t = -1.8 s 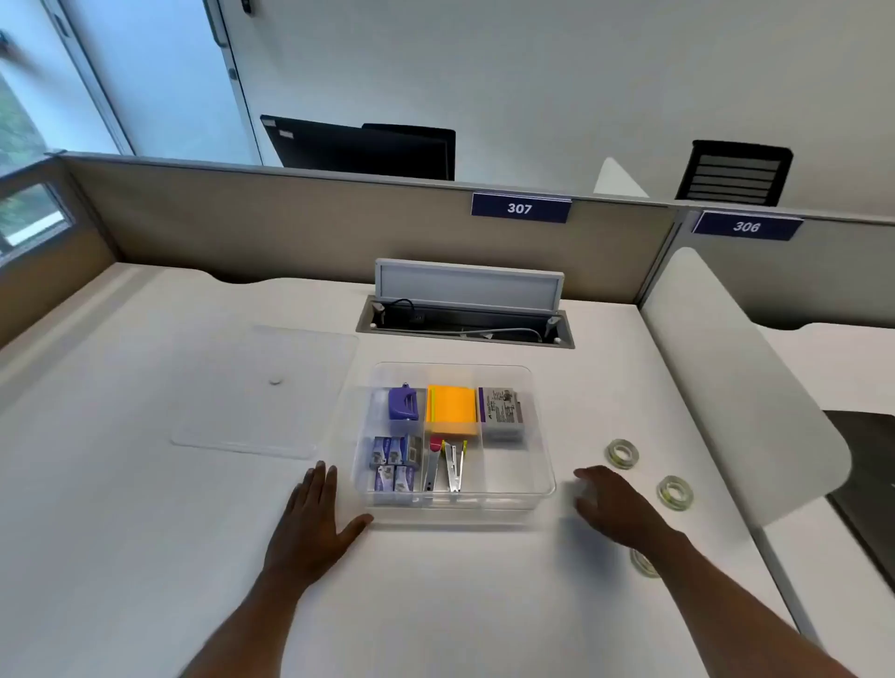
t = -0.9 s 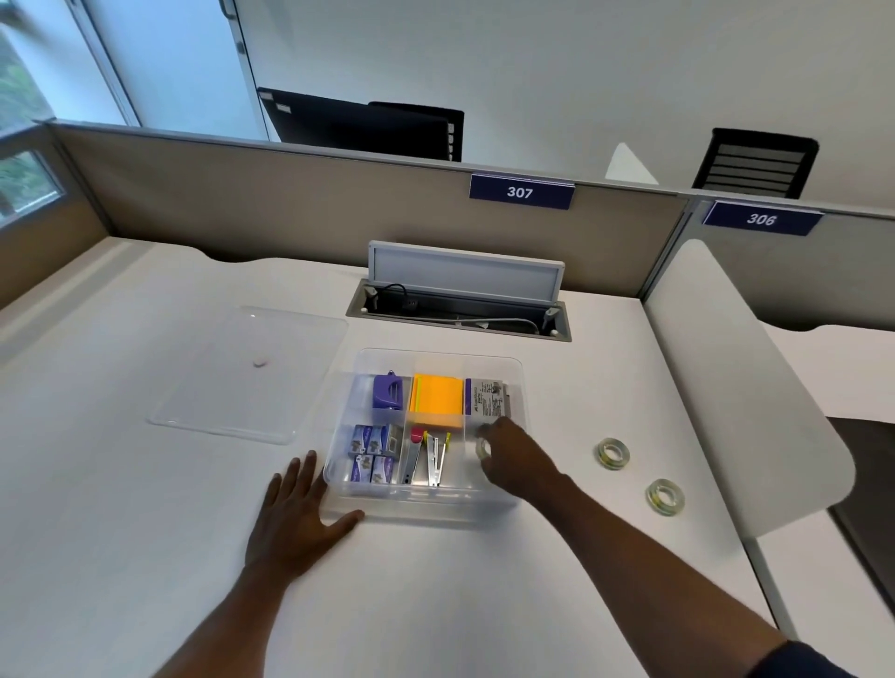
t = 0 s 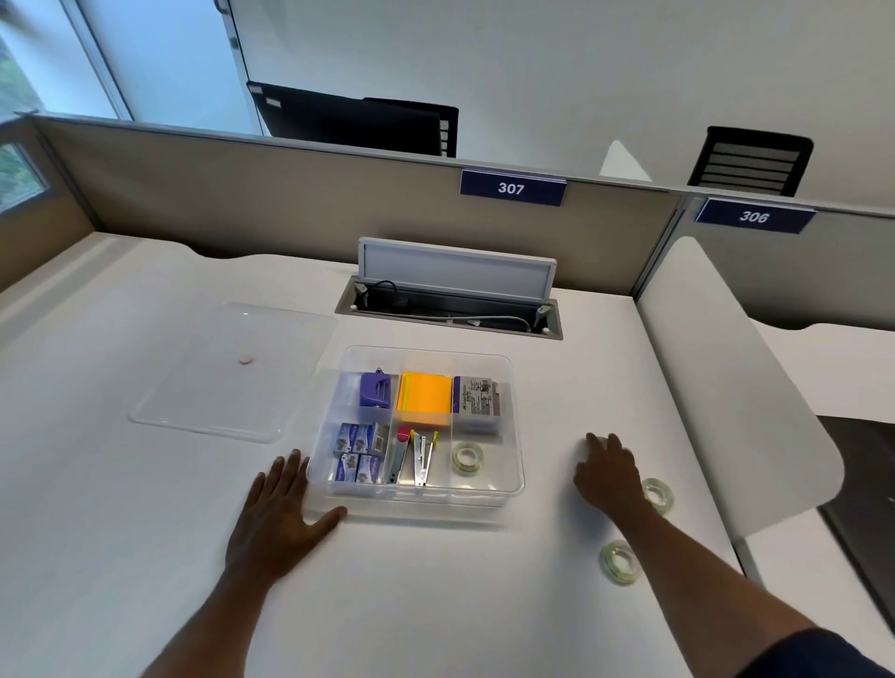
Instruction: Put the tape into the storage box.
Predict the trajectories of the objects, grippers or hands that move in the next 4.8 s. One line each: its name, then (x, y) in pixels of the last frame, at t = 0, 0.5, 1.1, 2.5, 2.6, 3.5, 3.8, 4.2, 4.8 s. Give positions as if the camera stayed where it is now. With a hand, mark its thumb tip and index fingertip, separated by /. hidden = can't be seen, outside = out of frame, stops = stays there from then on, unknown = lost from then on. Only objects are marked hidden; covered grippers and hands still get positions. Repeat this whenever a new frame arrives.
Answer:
clear tape roll: (556, 426) (513, 400) (477, 431) (485, 461) (485, 461) (485, 461) (485, 461) (485, 461) hidden
clear tape roll: (656, 495) (656, 495) (656, 495) (656, 495) (656, 495) (656, 495) (613, 481) (557, 463) (472, 436)
right hand: (587, 459)/(595, 431) (508, 413)/(508, 389) (477, 444)/(470, 417) unknown

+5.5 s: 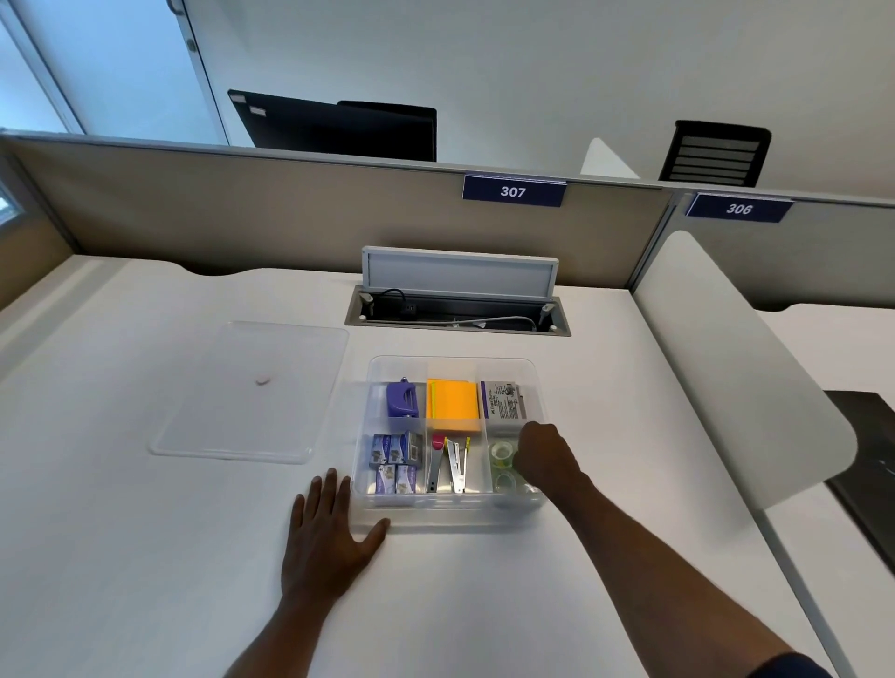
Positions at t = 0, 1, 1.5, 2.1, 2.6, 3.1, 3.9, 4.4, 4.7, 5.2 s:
right hand: (525, 452)/(526, 444) (503, 474)/(510, 427) (506, 464)/(514, 433) (506, 463)/(497, 447) (505, 459)/(497, 440) (519, 448)/(516, 435) (511, 455)/(518, 431) (513, 458)/(517, 450) (509, 463)/(517, 447) (507, 470)/(504, 449)

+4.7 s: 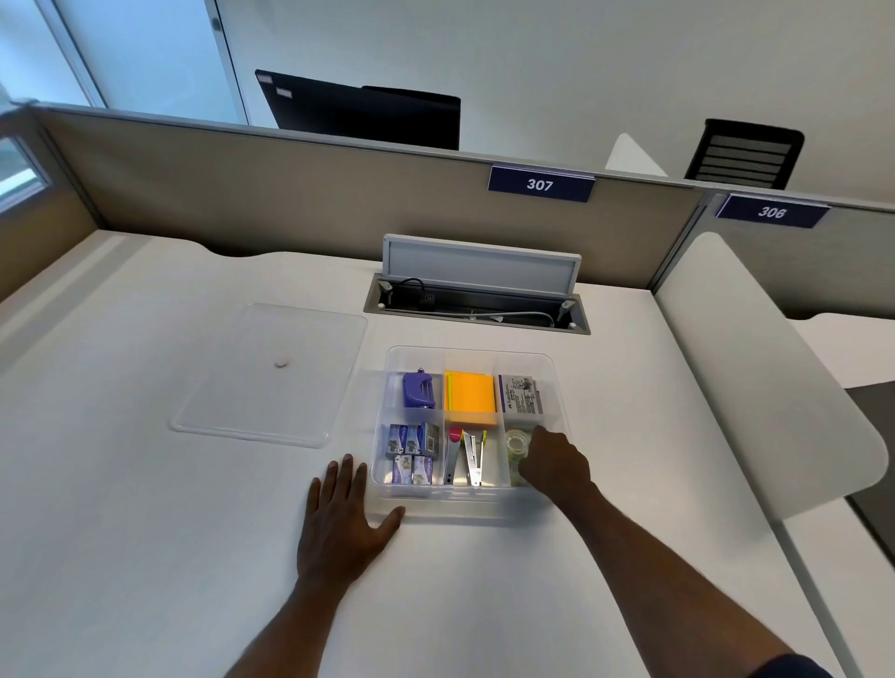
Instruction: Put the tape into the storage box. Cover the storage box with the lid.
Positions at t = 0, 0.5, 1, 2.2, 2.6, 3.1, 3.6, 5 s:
left hand: (397, 509)/(361, 468) (397, 508)/(360, 466) (397, 508)/(361, 465) (399, 507)/(362, 464) (398, 508)/(362, 463) (397, 508)/(361, 466) (397, 508)/(361, 467) (341, 472)/(333, 447)
right hand: (526, 458)/(535, 443) (524, 465)/(521, 445) (515, 446)/(525, 428) (511, 444)/(524, 436) (518, 444)/(523, 437) (525, 454)/(529, 450) (536, 463)/(538, 457) (475, 377)/(481, 371)

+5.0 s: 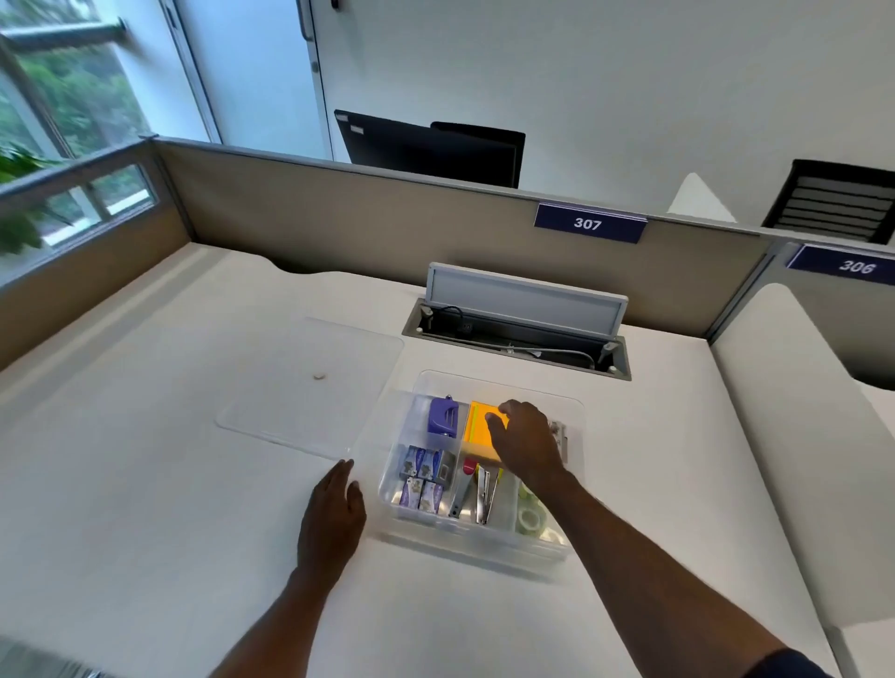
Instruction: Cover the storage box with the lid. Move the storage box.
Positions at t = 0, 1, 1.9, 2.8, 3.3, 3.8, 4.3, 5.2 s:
clear plastic lid: (313, 384) (306, 381) (328, 357) (496, 293) (491, 353) (501, 382) (497, 444) (492, 459)
left hand: (352, 489)/(349, 463) (275, 422)/(257, 406) (285, 406)/(242, 405) (381, 336)/(386, 340) (371, 344)/(380, 339) (394, 347)/(396, 334) (415, 390)/(414, 364) (414, 411)/(414, 397)
right hand: (491, 413)/(500, 407) (344, 412)/(342, 412) (367, 388)/(372, 373) (595, 311)/(542, 322) (572, 371)/(565, 364) (603, 378)/(584, 369) (589, 434)/(587, 444) (582, 454)/(584, 459)

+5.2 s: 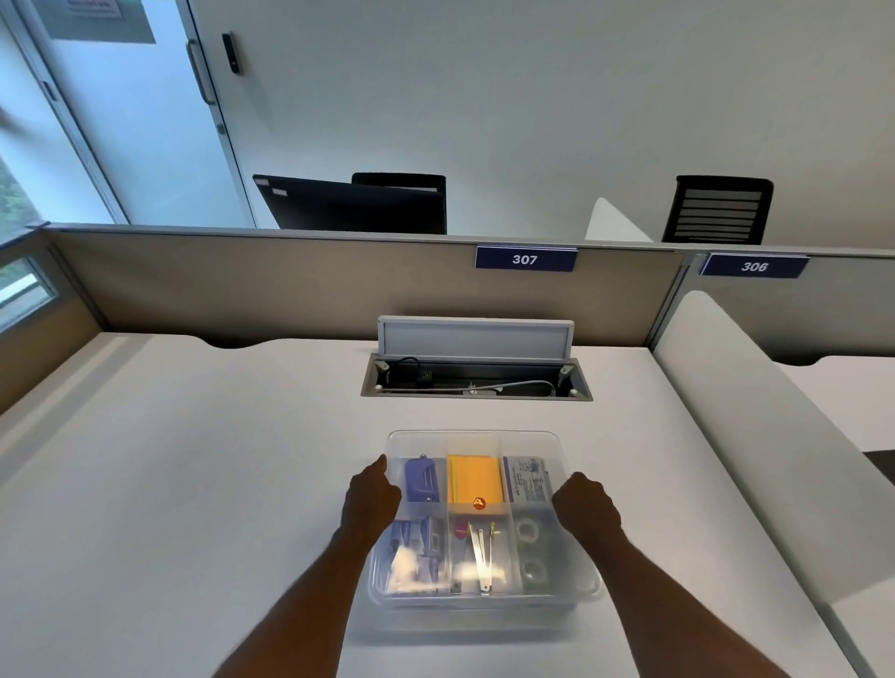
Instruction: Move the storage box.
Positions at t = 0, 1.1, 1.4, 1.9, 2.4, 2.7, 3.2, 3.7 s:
left hand: (393, 481)/(390, 465) (400, 488)/(381, 456) (409, 484)/(399, 444) (409, 456)/(389, 434) (391, 454)/(388, 451) (382, 451)/(393, 469) (374, 495)/(386, 519) (373, 513)/(389, 532)
right hand: (569, 490)/(572, 494) (540, 470)/(556, 437) (536, 468)/(552, 441) (548, 437)/(552, 437) (558, 433)/(550, 446) (558, 443)/(554, 469) (564, 492)/(555, 503) (577, 510)/(562, 518)

